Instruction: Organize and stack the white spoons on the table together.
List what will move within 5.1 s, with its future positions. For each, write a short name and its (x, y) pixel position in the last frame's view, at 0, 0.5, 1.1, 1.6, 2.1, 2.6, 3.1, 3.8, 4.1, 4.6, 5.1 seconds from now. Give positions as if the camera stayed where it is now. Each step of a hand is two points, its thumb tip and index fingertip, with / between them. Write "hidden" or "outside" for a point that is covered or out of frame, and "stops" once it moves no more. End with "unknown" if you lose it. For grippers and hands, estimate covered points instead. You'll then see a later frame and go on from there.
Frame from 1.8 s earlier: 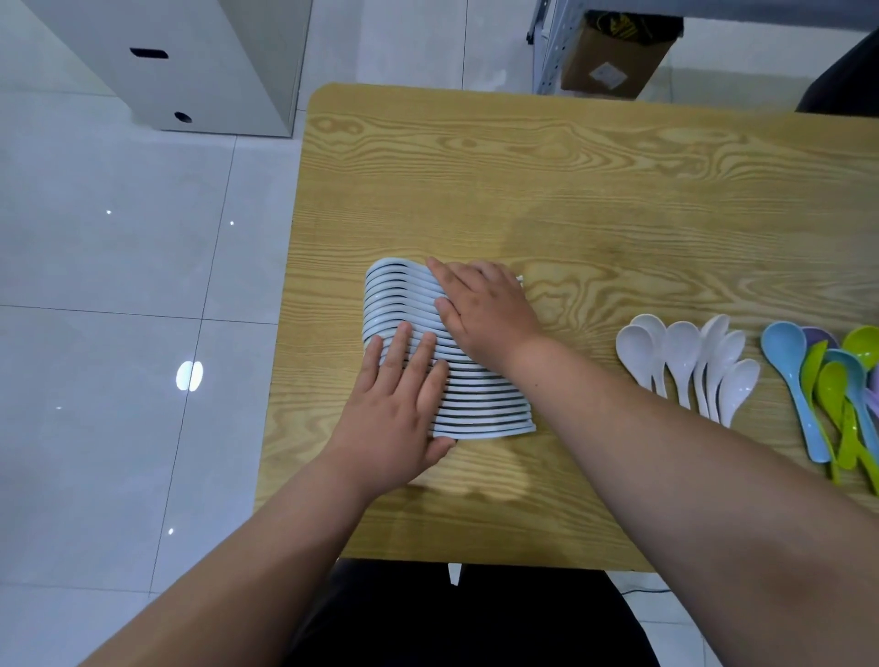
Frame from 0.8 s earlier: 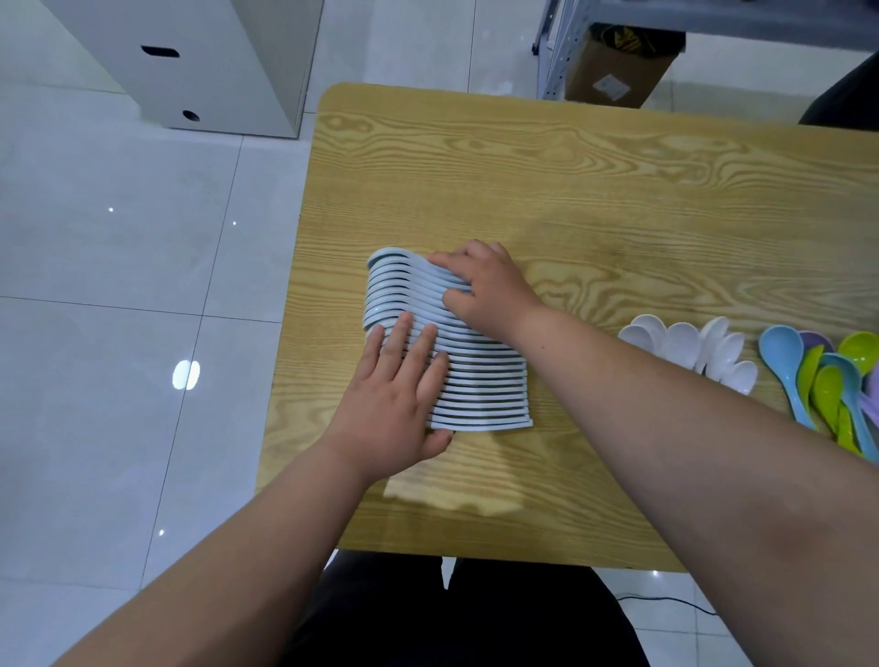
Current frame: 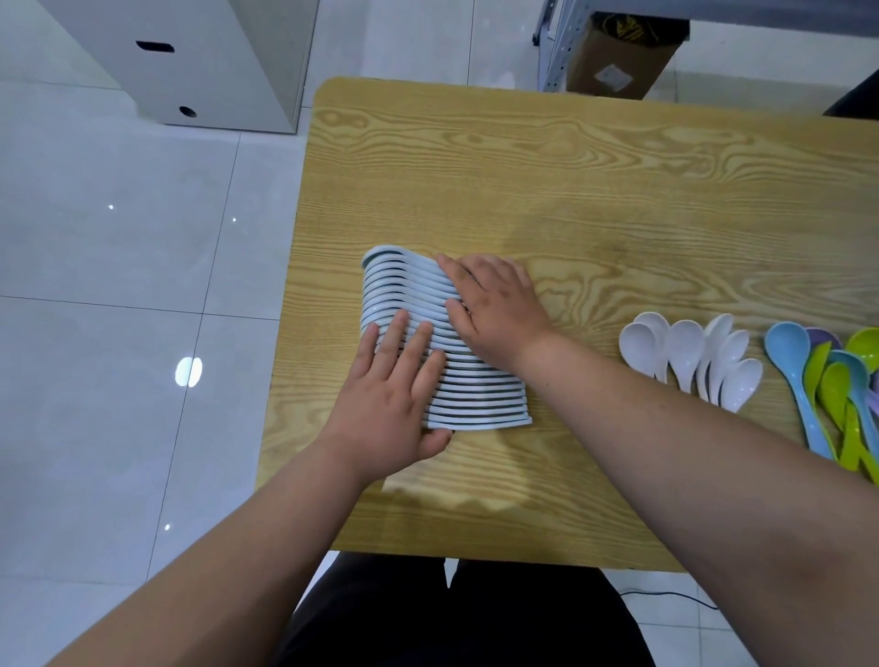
bunch of white spoons: (662, 349) (662, 349) (662, 349) (662, 349) (662, 349) (662, 349) (662, 349) (654, 396) (662, 431) (736, 496) outside
left hand: (443, 425)/(425, 353) (450, 437)/(435, 351) (436, 417)/(436, 358) (681, 612)/(681, 546) outside outside (686, 399)/(675, 355) (623, 346)/(620, 339) (619, 393)/(623, 390) (672, 436)/(695, 436) outside
right hand: (454, 300)/(447, 258) (459, 300)/(469, 244) (500, 409)/(480, 371) (728, 616)/(701, 554) outside outside (765, 419)/(734, 396) (707, 409)/(688, 376) (705, 418)/(689, 392) (820, 447)/(806, 421) outside

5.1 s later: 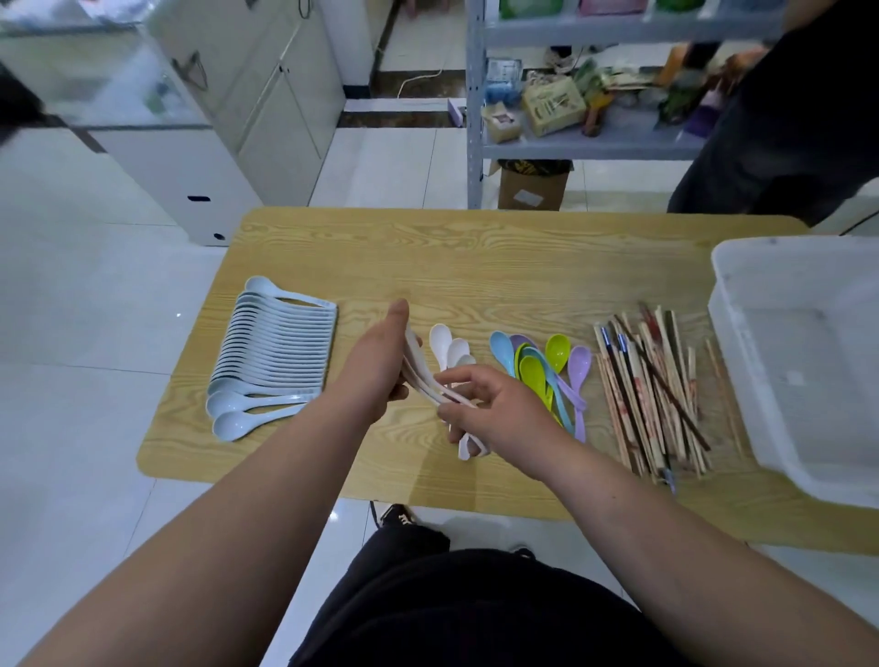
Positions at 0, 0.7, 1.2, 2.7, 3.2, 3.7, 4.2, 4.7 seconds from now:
bunch of white spoons: (434, 385) (373, 442) (315, 434) (422, 305) (419, 304) (426, 306) stops
bunch of white spoons: (453, 355) (453, 355) (453, 355) (453, 355) (453, 355) (453, 355) (445, 371) (400, 394)
left hand: (399, 300)/(421, 342) (343, 368)/(328, 371) (295, 375)/(293, 372) (404, 309)/(406, 296) (400, 307)/(402, 296) (392, 304)/(382, 278) (425, 344)/(436, 341) (358, 359)/(367, 353)
right hand: (441, 407)/(436, 380) (376, 427)/(352, 473) (334, 427)/(318, 465) (445, 312)/(448, 302) (444, 309)/(447, 301) (453, 335)/(461, 315) (446, 400)/(456, 382) (413, 413)/(423, 401)

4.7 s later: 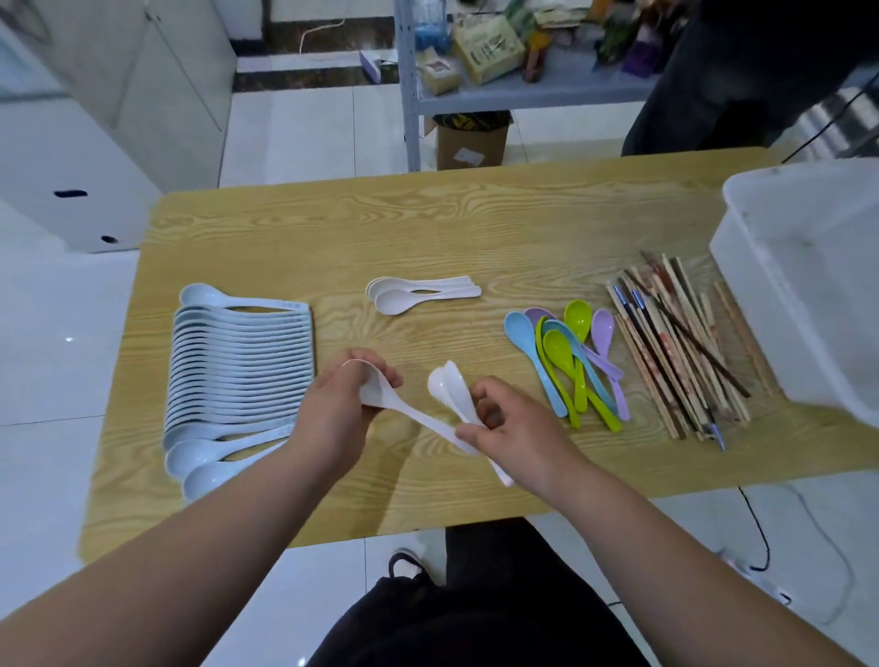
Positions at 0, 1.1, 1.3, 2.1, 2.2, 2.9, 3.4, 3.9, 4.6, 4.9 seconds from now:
bunch of white spoons: (419, 293) (419, 293) (419, 293) (419, 293) (419, 293) (419, 293) (419, 293) (419, 293) (406, 321) (410, 353)
bunch of white spoons: (442, 410) (346, 537) (362, 557) (385, 488) (395, 474) (433, 382) (418, 340) (420, 315) (407, 327) (409, 361)
left hand: (372, 375)/(384, 365) (313, 426)/(335, 425) (321, 427)/(347, 426) (356, 454)/(370, 431) (364, 460)/(385, 436) (390, 385)/(405, 378) (386, 356)/(383, 346) (393, 326)/(383, 313) (385, 343)/(382, 317) (385, 379)/(386, 342)
right hand: (458, 428)/(469, 412) (347, 491)/(305, 468) (340, 507)/(315, 483) (430, 480)/(427, 504) (443, 470)/(447, 484) (461, 391)/(464, 382) (450, 355)/(448, 344) (458, 337)/(454, 322) (439, 344)/(425, 320) (432, 372)/(433, 342)

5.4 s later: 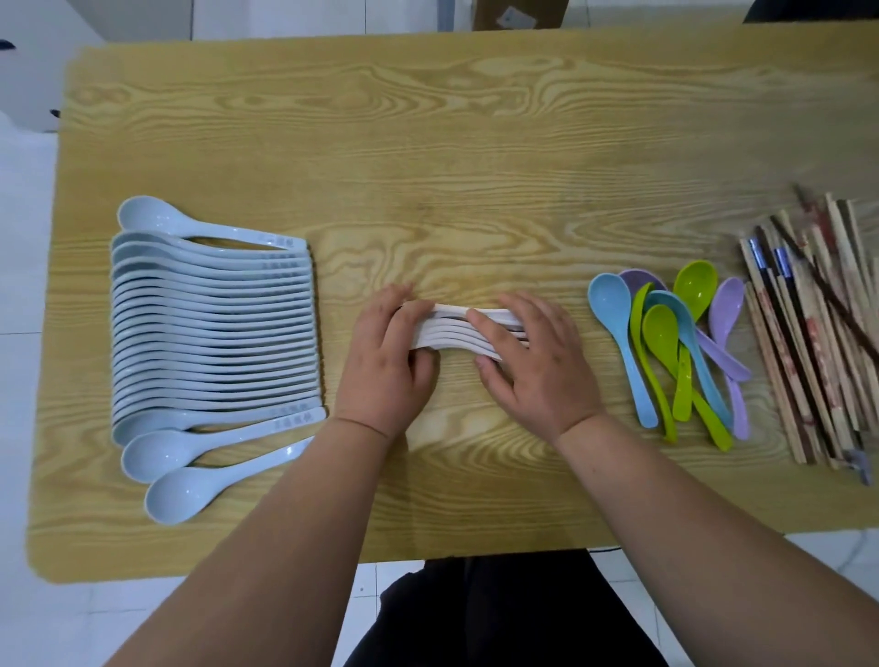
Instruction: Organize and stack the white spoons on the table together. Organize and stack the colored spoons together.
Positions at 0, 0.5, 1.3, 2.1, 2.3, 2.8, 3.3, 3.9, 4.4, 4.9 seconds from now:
bunch of white spoons: (450, 338) (448, 338) (447, 326) (435, 328) (440, 329) (456, 341) (436, 344) stops
left hand: (416, 345)/(424, 301) (416, 347)/(393, 296) (409, 338)/(409, 286) (404, 340)/(403, 297) (409, 341)/(404, 293) (429, 378)/(427, 314) outside outside (677, 411)/(694, 375) (647, 309)/(629, 301)
right hand: (484, 347)/(480, 304) (488, 348)/(484, 310) (475, 336)/(478, 291) (457, 348)/(458, 292) (466, 349)/(464, 285) (505, 378)/(494, 321) outside outside (744, 413)/(734, 399) (705, 387)/(682, 366)

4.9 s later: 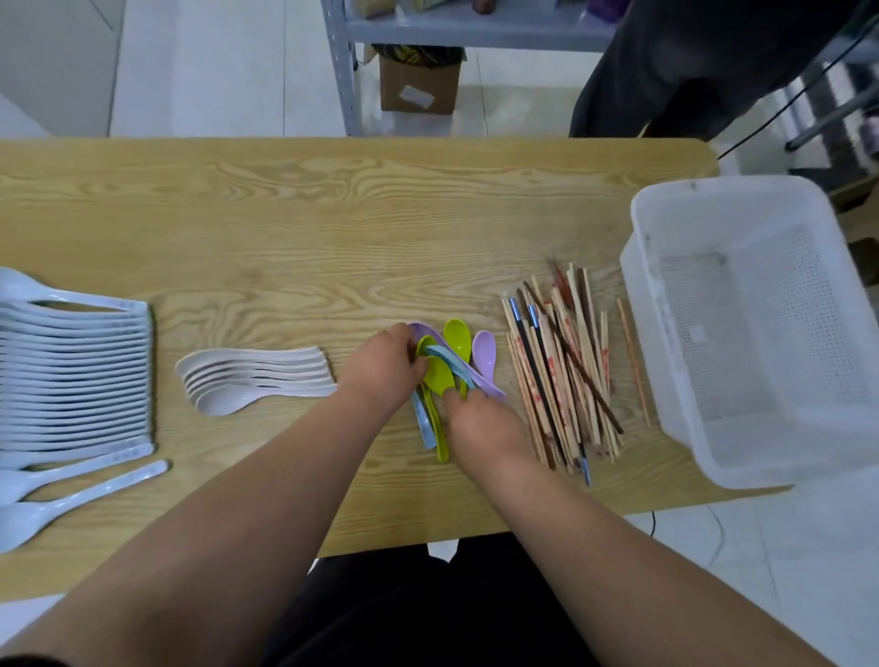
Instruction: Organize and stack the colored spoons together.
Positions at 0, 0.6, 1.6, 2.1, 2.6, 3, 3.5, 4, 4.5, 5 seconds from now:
bunch of green spoons: (441, 377) (459, 422) (489, 450) (386, 470) (375, 466) (387, 476) (379, 498) (383, 460) (399, 373) (410, 301)
left hand: (421, 355)/(410, 349) (425, 390)/(422, 386) (437, 404)/(444, 404) (347, 413)/(347, 406) (343, 402)/(348, 397) (341, 398)/(361, 407) (346, 422)/(354, 419) (343, 403)/(340, 400) (369, 377)/(380, 370) (376, 320)/(373, 305)
right hand: (463, 415)/(454, 399) (501, 414)/(489, 399) (539, 454)/(510, 451) (483, 445)/(479, 428) (451, 443)/(447, 428) (382, 492)/(371, 467) (383, 528)/(372, 492) (385, 449)/(374, 481) (436, 380)/(443, 391) (440, 310)/(437, 293)

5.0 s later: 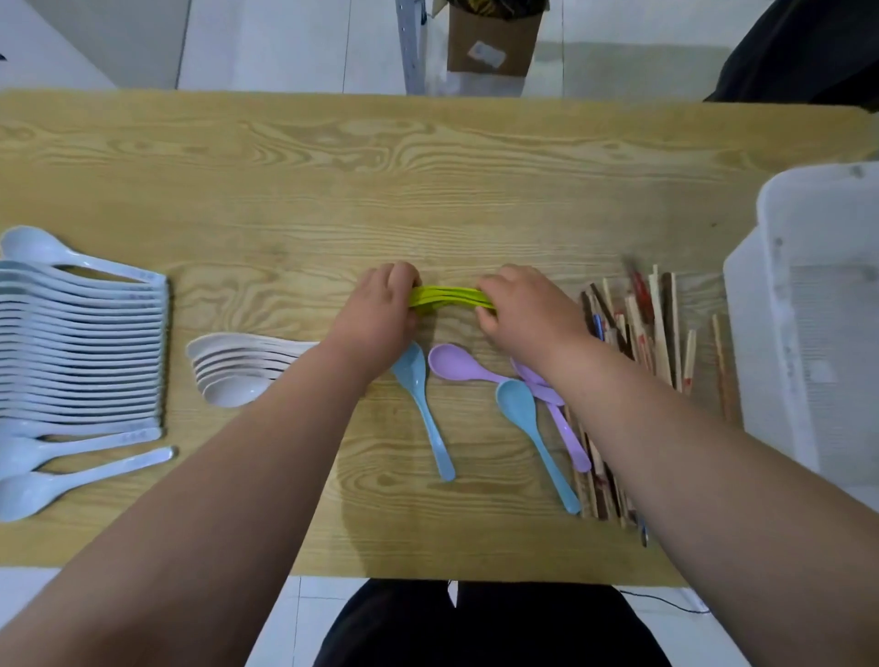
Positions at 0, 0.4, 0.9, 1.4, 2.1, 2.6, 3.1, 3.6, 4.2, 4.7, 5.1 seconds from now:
blue spoon: (420, 400) (420, 400) (420, 400) (420, 400) (400, 469) (394, 515) (429, 496) (444, 444) (430, 460) (418, 489) (366, 545)
blue spoon: (533, 435) (533, 435) (533, 435) (533, 435) (503, 429) (418, 455) (439, 481) (450, 440) (435, 454) (430, 472) (385, 517)
purple spoon: (479, 371) (479, 371) (479, 371) (479, 371) (479, 371) (479, 371) (479, 371) (479, 371) (481, 352) (421, 447) (401, 511)
purple spoon: (558, 415) (558, 415) (558, 415) (558, 415) (558, 415) (558, 415) (558, 415) (551, 394) (500, 384) (436, 502) (385, 505)
left hand: (404, 317)/(404, 297) (400, 310)/(411, 283) (392, 314)/(417, 276) (393, 335)/(390, 294) (404, 418)/(390, 413) (382, 435)/(407, 419) (406, 408)/(423, 402) (473, 360)/(446, 339) (449, 378)/(441, 380) (401, 402)/(419, 392) (349, 453)/(366, 428)
right hand: (481, 310)/(480, 288) (476, 303)/(471, 270) (476, 307)/(471, 273) (525, 344)/(527, 317) (539, 460)/(527, 430) (433, 509)/(415, 475) (516, 446)/(523, 415) (557, 442)/(565, 419) (512, 418)/(517, 404) (443, 522)/(445, 507) (404, 521)/(399, 519)

